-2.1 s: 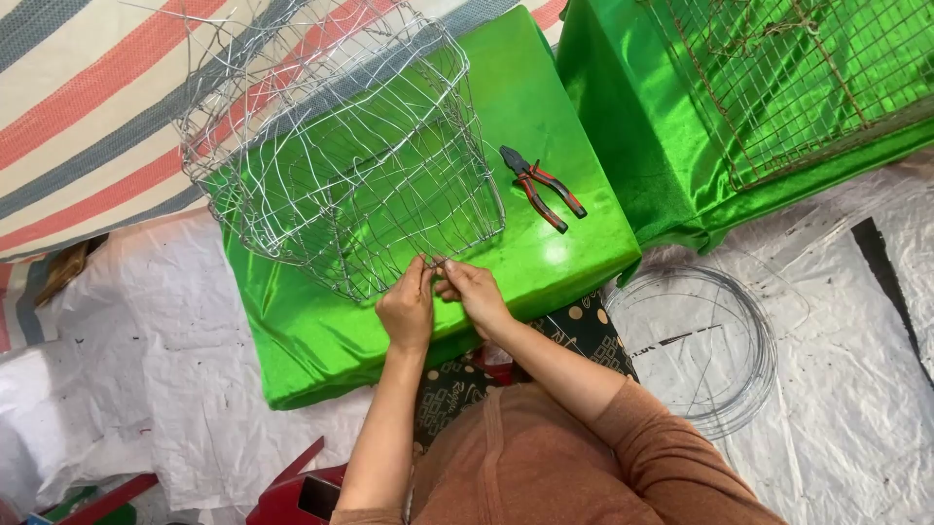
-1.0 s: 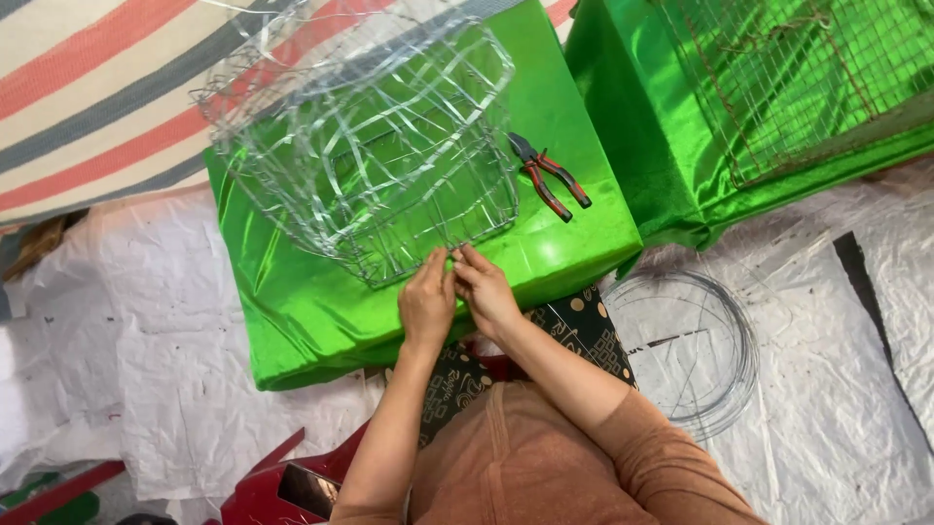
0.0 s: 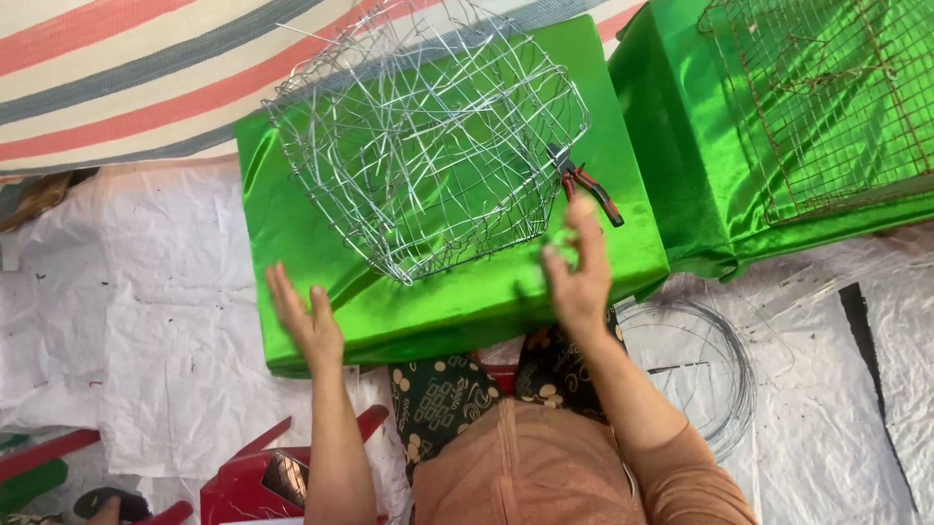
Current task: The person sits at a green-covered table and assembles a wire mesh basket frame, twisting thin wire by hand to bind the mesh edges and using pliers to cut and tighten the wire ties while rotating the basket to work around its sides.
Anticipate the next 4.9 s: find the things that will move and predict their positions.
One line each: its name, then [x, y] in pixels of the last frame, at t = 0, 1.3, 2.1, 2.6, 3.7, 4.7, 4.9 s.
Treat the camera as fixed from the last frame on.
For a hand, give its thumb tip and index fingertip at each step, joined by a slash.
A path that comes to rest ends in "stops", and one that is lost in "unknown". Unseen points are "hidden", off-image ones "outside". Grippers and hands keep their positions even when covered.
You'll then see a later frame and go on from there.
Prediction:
silver wire mesh basket: [428, 143] [407, 151] [417, 130] [427, 148] [421, 165] [371, 213] [360, 210]
left hand: [313, 286]/[274, 263] [245, 134]/[228, 93] [356, 256]/[251, 199] [409, 311]/[382, 284] [362, 239]/[359, 227] [337, 247]/[362, 229] [348, 269]/[346, 254]
right hand: [543, 244]/[567, 206] [554, 193]/[574, 139] [548, 187]/[573, 139] [451, 221]/[473, 195] [540, 165]/[534, 148] [485, 165]/[454, 169] [459, 158]/[426, 158]

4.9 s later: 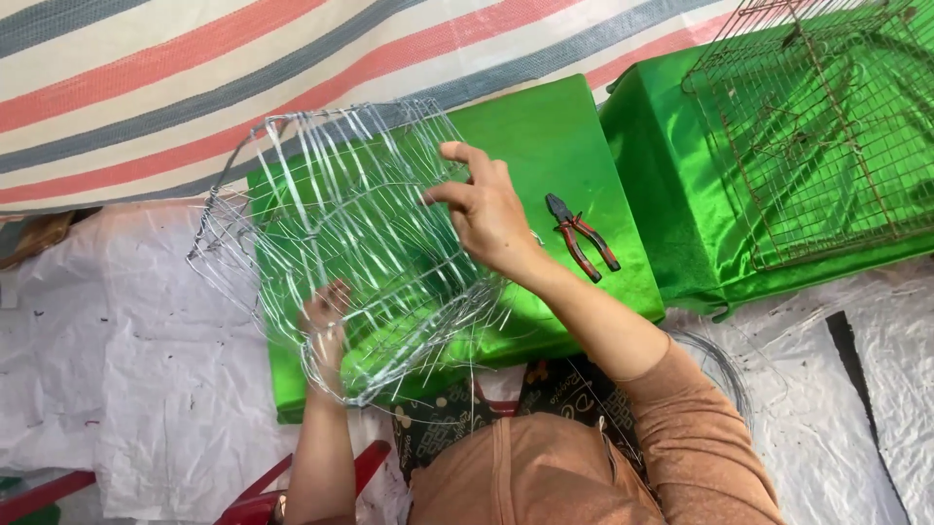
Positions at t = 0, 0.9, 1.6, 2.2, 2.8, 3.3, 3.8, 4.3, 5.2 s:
silver wire mesh basket: [358, 245] [316, 246] [369, 185] [374, 195] [364, 185] [359, 185] [359, 188] [358, 187] [352, 194]
red and black pliers: [578, 233] [578, 233] [578, 233] [578, 233] [566, 200] [563, 247] [510, 290] [486, 290] [536, 172]
left hand: [343, 299]/[341, 283] [189, 321]/[199, 278] [311, 280]/[311, 251] [383, 185]/[348, 121] [401, 168]/[384, 125] [377, 175]/[363, 129] [379, 175]/[364, 129] [374, 179]/[363, 133] [373, 190]/[362, 145]
right hand: [457, 200]/[425, 201] [459, 246]/[447, 222] [514, 152]/[487, 136] [515, 305]/[502, 295] [558, 241]/[575, 225] [559, 273]/[551, 276] [513, 341]/[505, 324] [497, 334]/[482, 316] [562, 217]/[536, 178]

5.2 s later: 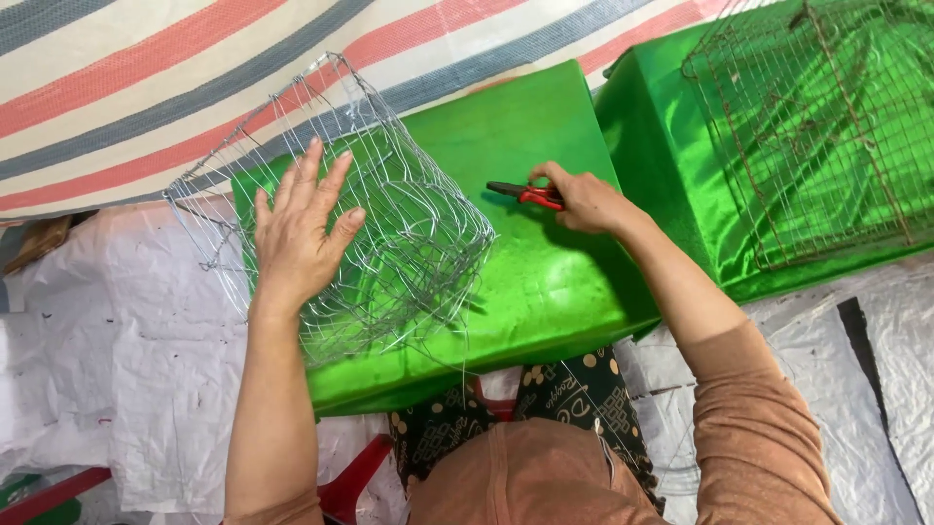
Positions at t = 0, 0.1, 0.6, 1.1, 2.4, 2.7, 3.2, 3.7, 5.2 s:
silver wire mesh basket: [339, 211] [335, 216] [342, 225] [353, 205] [357, 213] [364, 228] [367, 212] [366, 232] [358, 229]
red and black pliers: [531, 194] [512, 199] [536, 268] [533, 246] [490, 256] [491, 267] [495, 262] [480, 274] [528, 270]
left hand: [359, 208]/[348, 158] [363, 215]/[347, 163] [376, 232]/[373, 178] [302, 164]/[237, 103] [302, 184]/[275, 131] [316, 190]/[291, 142] [310, 169]/[287, 127] [326, 185]/[304, 140] [316, 192]/[296, 142]
right hand: [564, 219]/[537, 179] [550, 217]/[514, 178] [551, 294]/[535, 255] [560, 272]/[538, 234] [520, 255]/[507, 228] [527, 264]/[522, 248] [522, 263]/[513, 246] [517, 272]/[521, 259] [582, 294]/[564, 273]

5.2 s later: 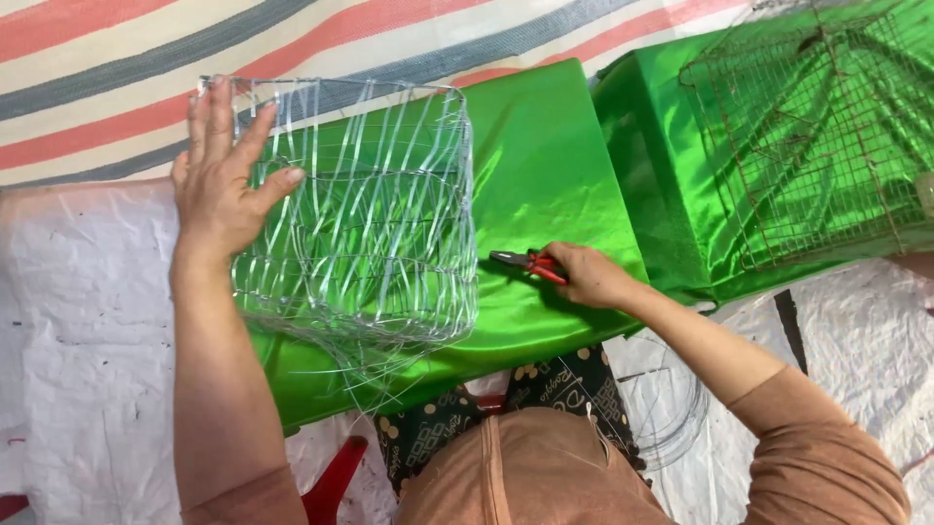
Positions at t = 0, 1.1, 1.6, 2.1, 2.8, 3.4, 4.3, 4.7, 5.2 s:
silver wire mesh basket: [344, 211] [349, 212] [360, 213] [358, 220] [366, 219] [365, 212] [363, 209] [360, 197] [362, 204]
red and black pliers: [533, 264] [496, 274] [483, 263] [483, 269] [481, 275] [483, 266] [495, 260] [501, 265] [490, 272]
left hand: [300, 168]/[272, 106] [309, 167]/[284, 110] [311, 161]/[287, 105] [308, 175]/[284, 115] [339, 182]/[314, 124] [331, 165]/[308, 108] [325, 161]/[303, 101] [315, 149]/[291, 88] [336, 162]/[312, 107]
right hand: [566, 286]/[549, 264] [516, 280]/[524, 275] [508, 261]/[506, 255] [506, 266]/[512, 262] [510, 278]/[523, 278] [512, 269]/[509, 260] [525, 271]/[521, 254] [524, 274]/[528, 261] [511, 274]/[525, 269]

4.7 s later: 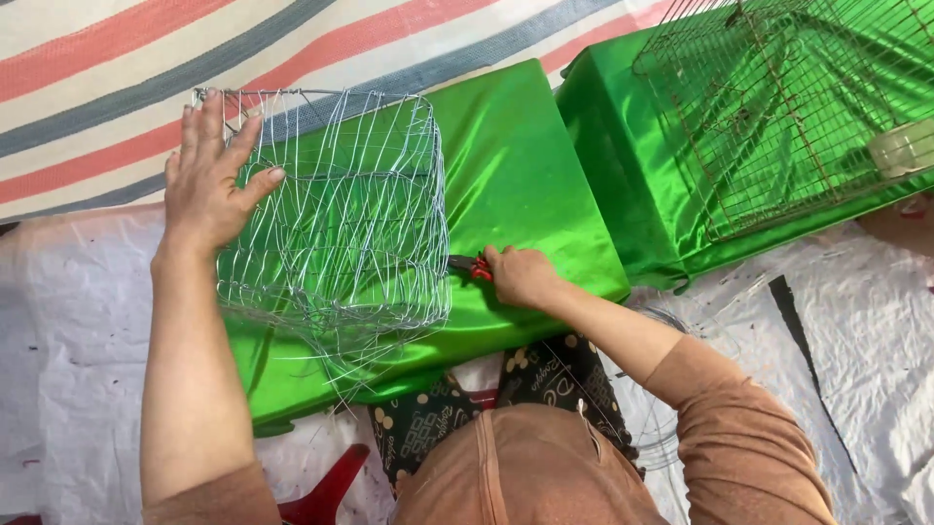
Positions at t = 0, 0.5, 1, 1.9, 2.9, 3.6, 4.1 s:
silver wire mesh basket: [327, 209] [329, 215] [327, 207] [324, 212] [362, 235] [359, 239] [360, 248]
red and black pliers: [474, 267] [466, 276] [465, 264] [478, 267] [468, 277] stops
left hand: [280, 166]/[257, 118] [300, 178]/[278, 132] [277, 162]/[253, 112] [323, 362]/[322, 336] [314, 264]/[281, 228] [292, 276]/[290, 235] [304, 276]/[289, 241]

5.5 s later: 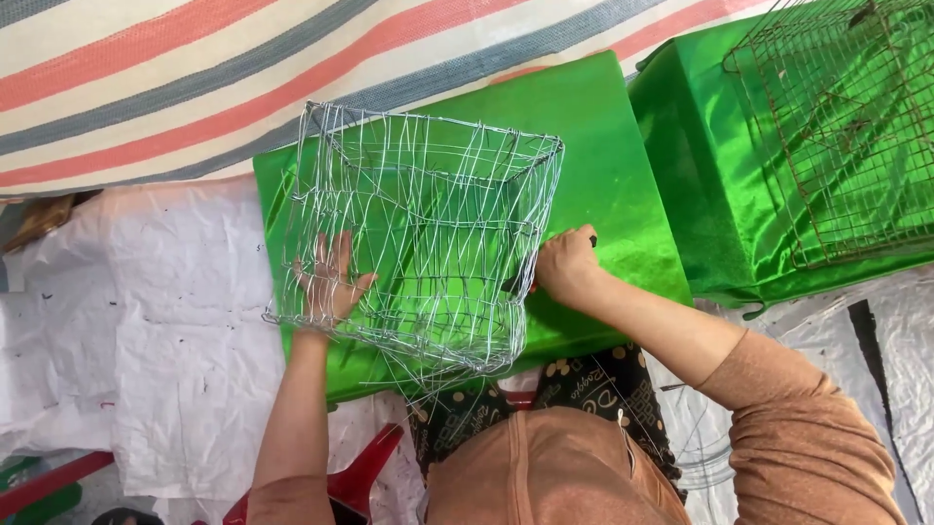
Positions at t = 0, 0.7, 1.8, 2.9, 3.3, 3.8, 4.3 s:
silver wire mesh basket: [414, 233] [404, 232] [381, 128] [433, 201] [435, 203] [441, 202] [441, 209]
red and black pliers: [528, 277] [524, 278] [549, 190] [592, 240] [591, 238] [581, 243] [629, 243]
left hand: [377, 273]/[349, 233] [363, 267]/[349, 232] [317, 240]/[321, 210] [339, 312]/[330, 287] [367, 329]/[334, 297] [365, 317]/[366, 301] [360, 320]/[312, 309]
right hand: [550, 260]/[559, 265] [546, 261]/[555, 266] [596, 216]/[552, 181] [620, 250]/[591, 225] [634, 243]/[597, 222] [623, 242]/[593, 224] [628, 225]/[648, 210]

